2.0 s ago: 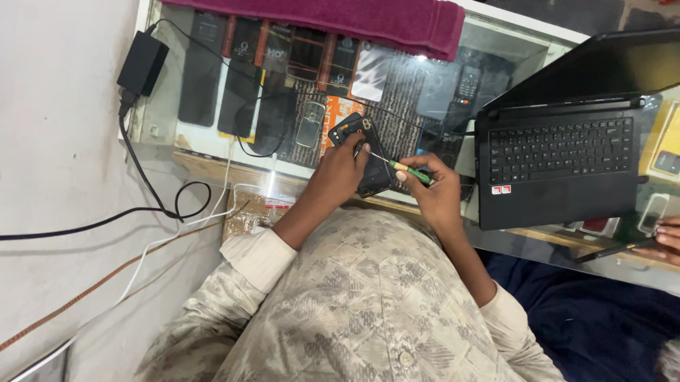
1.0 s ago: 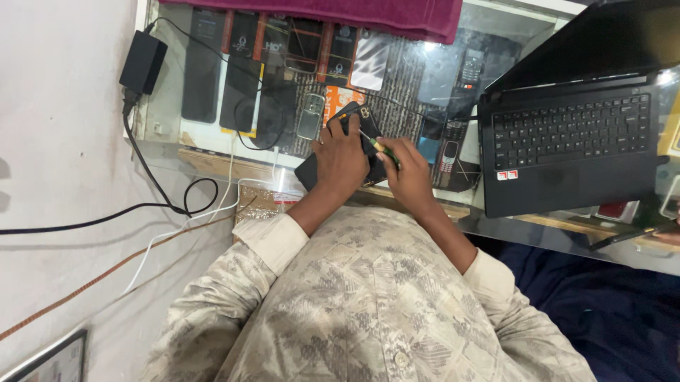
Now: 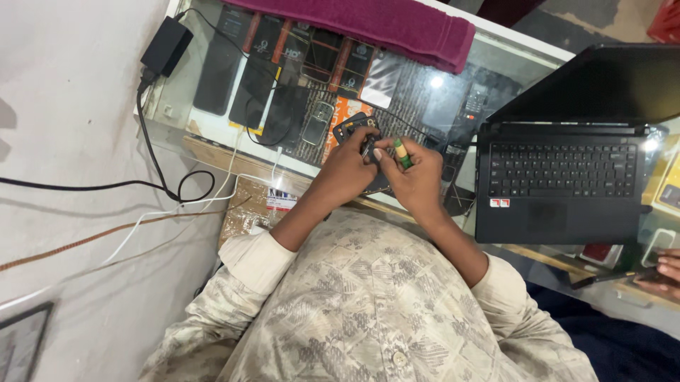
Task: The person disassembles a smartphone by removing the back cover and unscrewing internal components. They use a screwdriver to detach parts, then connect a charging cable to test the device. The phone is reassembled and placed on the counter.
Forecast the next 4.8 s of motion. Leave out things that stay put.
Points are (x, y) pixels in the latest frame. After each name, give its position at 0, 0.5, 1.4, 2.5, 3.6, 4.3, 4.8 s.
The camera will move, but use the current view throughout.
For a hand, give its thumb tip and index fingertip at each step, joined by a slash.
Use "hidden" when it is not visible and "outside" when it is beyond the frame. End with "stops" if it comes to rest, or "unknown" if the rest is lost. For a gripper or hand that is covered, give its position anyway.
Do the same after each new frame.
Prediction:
opened smartphone with exposed battery: (367, 151) (339, 176) (343, 180) (339, 193) (333, 190) (338, 188) (330, 192)
green and yellow screwdriver: (402, 153) (411, 140) (384, 161) (388, 160) (383, 163) (384, 167) (392, 170)
left hand: (376, 162)/(375, 131) (350, 163)/(373, 122) (328, 118)/(373, 125) (349, 135)/(372, 145) (345, 136)/(365, 147) (351, 134)/(368, 145) (343, 136)/(358, 139)
right hand: (379, 151)/(381, 146) (417, 147)/(415, 130) (382, 165)/(383, 153) (396, 154)/(388, 150) (380, 169)/(385, 151) (391, 160)/(380, 162) (386, 174)/(388, 166)

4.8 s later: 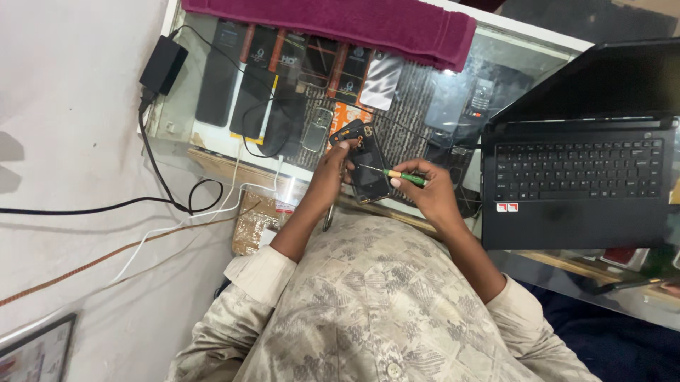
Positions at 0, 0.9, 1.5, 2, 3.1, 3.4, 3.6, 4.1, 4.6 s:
opened smartphone with exposed battery: (334, 197) (336, 181) (339, 182) (337, 188) (338, 201) (335, 201) stops
green and yellow screwdriver: (395, 174) (407, 167) (377, 158) (384, 160) (388, 169) stops
left hand: (344, 141)/(361, 142) (324, 128)/(373, 142) (328, 130)/(373, 143) (339, 140)/(365, 146) (351, 146)/(372, 162) (353, 145)/(370, 165) (353, 143)/(365, 166) (354, 144)/(365, 165) (354, 145)/(367, 161)
right hand: (388, 178)/(391, 170) (406, 167)/(409, 158) (377, 161)/(381, 151) (383, 164)/(388, 155) (393, 162)/(386, 160) (381, 171)/(390, 157) (383, 168)/(383, 157) (385, 170)/(387, 159) (383, 166)/(382, 156)

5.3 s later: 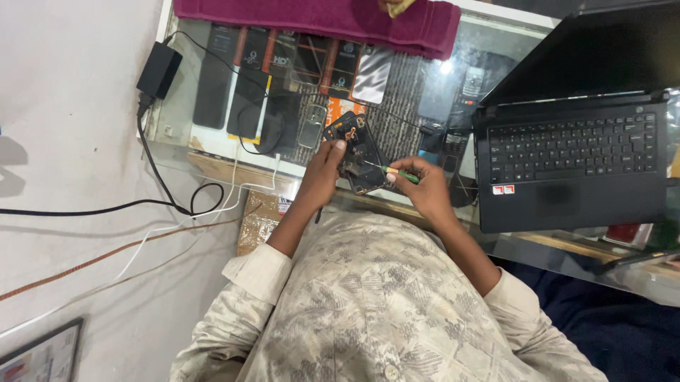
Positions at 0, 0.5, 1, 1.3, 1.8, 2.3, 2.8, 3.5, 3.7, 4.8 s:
opened smartphone with exposed battery: (324, 197) (328, 196) (322, 194) (320, 185) (342, 174) (344, 175) (351, 178) (369, 174) (380, 179) (421, 211)
green and yellow screwdriver: (393, 172) (395, 171) (397, 171) (398, 172) (395, 180) (413, 169) (403, 166) stops
left hand: (344, 138)/(347, 143) (343, 137)/(345, 142) (327, 136)/(338, 139) (315, 136)/(337, 141) (329, 121)/(374, 143) (322, 122)/(376, 135) (321, 126)/(383, 131) (340, 112)/(411, 123) (348, 111)/(427, 126) (386, 147)/(457, 156)
right hand: (381, 170)/(385, 161) (386, 169)/(390, 164) (390, 169)/(393, 165) (393, 168)/(397, 164) (395, 174)/(394, 174) (413, 170)/(418, 154) (500, 335)/(499, 317) (568, 316)/(567, 311) (576, 313)/(574, 311) (463, 208)/(473, 206)

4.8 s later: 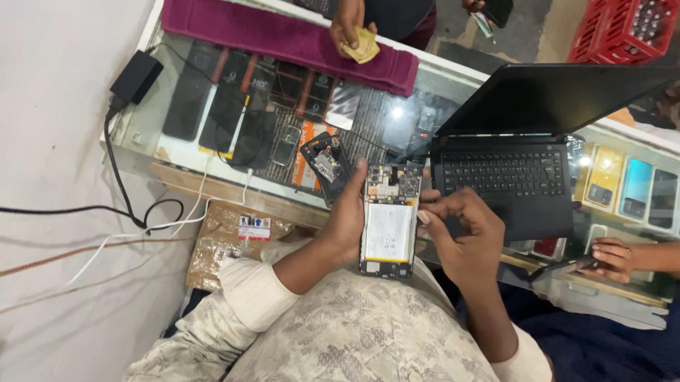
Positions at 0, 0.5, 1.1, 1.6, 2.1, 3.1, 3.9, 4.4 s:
opened smartphone with exposed battery: (390, 221) (381, 231) (392, 215) (396, 221) (397, 206) (388, 228) (374, 233) (379, 231)
left hand: (359, 162)/(419, 174) (374, 218)/(385, 204) (391, 228)/(400, 191) (391, 236)/(403, 200) (387, 226)/(400, 186) (393, 223)/(392, 197) (383, 222)/(380, 207) (386, 229)/(381, 200)
right hand: (425, 218)/(434, 216) (405, 221)/(415, 217) (401, 225)/(409, 220) (408, 229)/(405, 223) (405, 216)/(402, 208) (416, 231)/(431, 212) (401, 236)/(416, 219) (407, 231)/(422, 216)

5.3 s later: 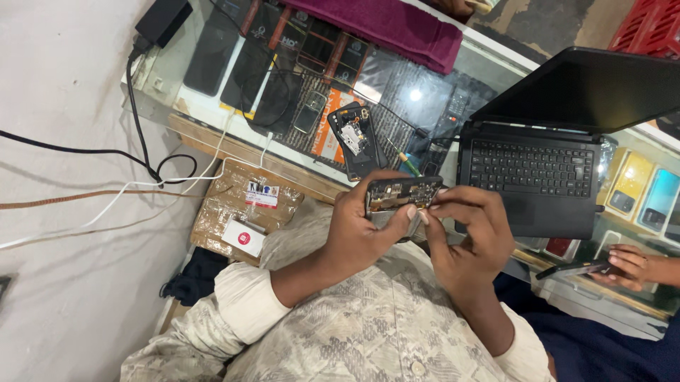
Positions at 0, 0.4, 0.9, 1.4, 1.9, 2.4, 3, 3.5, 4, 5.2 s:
opened smartphone with exposed battery: (403, 198) (408, 202) (423, 188) (412, 178) (404, 200) (406, 208) (380, 206) (364, 190) (380, 210) (402, 190)
left hand: (411, 208)/(408, 181) (410, 209)/(415, 187) (422, 200)/(432, 174) (432, 189)/(428, 154) (424, 197)/(417, 179) (420, 196)/(419, 181) (386, 187)/(385, 173) (364, 176)/(366, 160) (383, 193)/(382, 181) (394, 211)/(403, 169)
right hand: (425, 211)/(438, 210) (421, 208)/(436, 207) (437, 193)/(449, 190) (437, 187)/(453, 183) (431, 211)/(455, 194) (433, 206)/(434, 186) (401, 196)/(403, 179) (396, 185)/(397, 173) (405, 201)/(405, 187) (397, 200)/(402, 193)

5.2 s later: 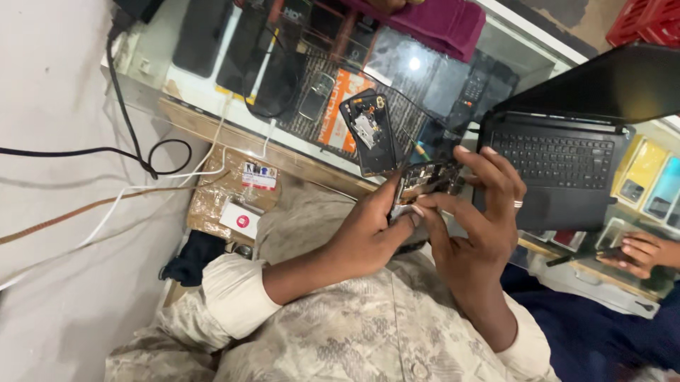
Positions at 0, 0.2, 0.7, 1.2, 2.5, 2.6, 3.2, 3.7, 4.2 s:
opened smartphone with exposed battery: (425, 193) (425, 191) (417, 199) (415, 196) (415, 208) (412, 214) (410, 223) (406, 218) (383, 211)
left hand: (415, 215)/(426, 170) (409, 218)/(427, 174) (396, 224)/(417, 172) (393, 227)/(417, 171) (400, 233)/(421, 182) (398, 240)/(423, 190) (408, 230)/(423, 180) (403, 204)/(416, 183) (373, 189)/(386, 175)
right hand: (419, 204)/(427, 200) (417, 205)/(422, 204) (404, 217)/(411, 214) (400, 214)/(407, 208) (405, 229)/(415, 225) (407, 231)/(417, 227) (408, 225)/(444, 206) (410, 220)/(437, 181) (388, 217)/(420, 181)

